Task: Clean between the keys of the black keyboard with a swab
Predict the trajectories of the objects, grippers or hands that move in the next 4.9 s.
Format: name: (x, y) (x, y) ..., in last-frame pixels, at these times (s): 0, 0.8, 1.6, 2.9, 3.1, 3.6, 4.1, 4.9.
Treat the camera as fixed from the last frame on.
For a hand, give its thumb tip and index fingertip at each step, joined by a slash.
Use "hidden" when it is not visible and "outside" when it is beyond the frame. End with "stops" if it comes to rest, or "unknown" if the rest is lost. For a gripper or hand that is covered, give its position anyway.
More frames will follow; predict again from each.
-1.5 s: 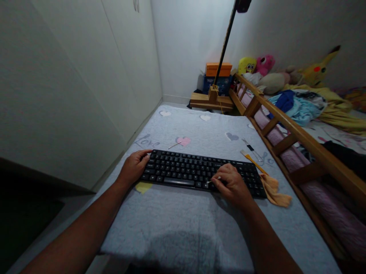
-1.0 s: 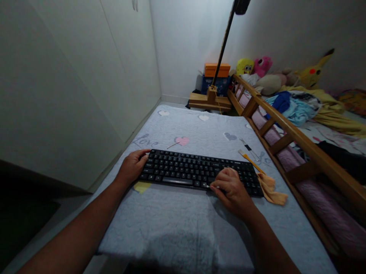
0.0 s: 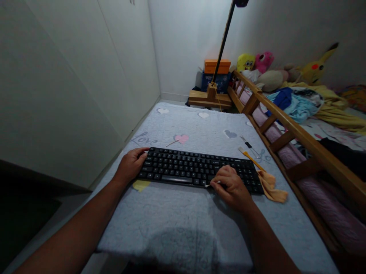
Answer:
white cotton swab: (213, 184) (213, 184) (207, 179) (213, 184) (213, 182) (215, 179) (220, 180) (213, 185)
right hand: (212, 182)/(211, 188) (213, 181)/(211, 187) (206, 179)/(205, 183) (212, 183)/(211, 188) (212, 180)/(211, 185) (216, 178)/(213, 182) (220, 177)/(218, 183) (212, 184)/(210, 188)

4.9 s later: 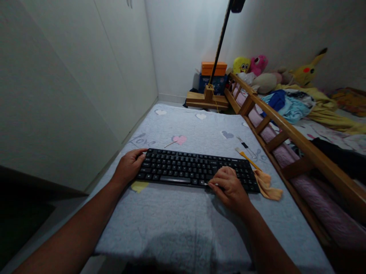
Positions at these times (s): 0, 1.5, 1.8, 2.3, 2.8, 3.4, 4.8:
white cotton swab: (211, 184) (218, 184) (218, 180) (218, 185) (223, 180) (228, 182) (222, 176)
right hand: (210, 183)/(208, 188) (218, 182)/(217, 187) (219, 179)/(216, 184) (218, 183)/(217, 188) (223, 178)/(220, 183) (227, 179)/(225, 186) (222, 175)/(219, 178)

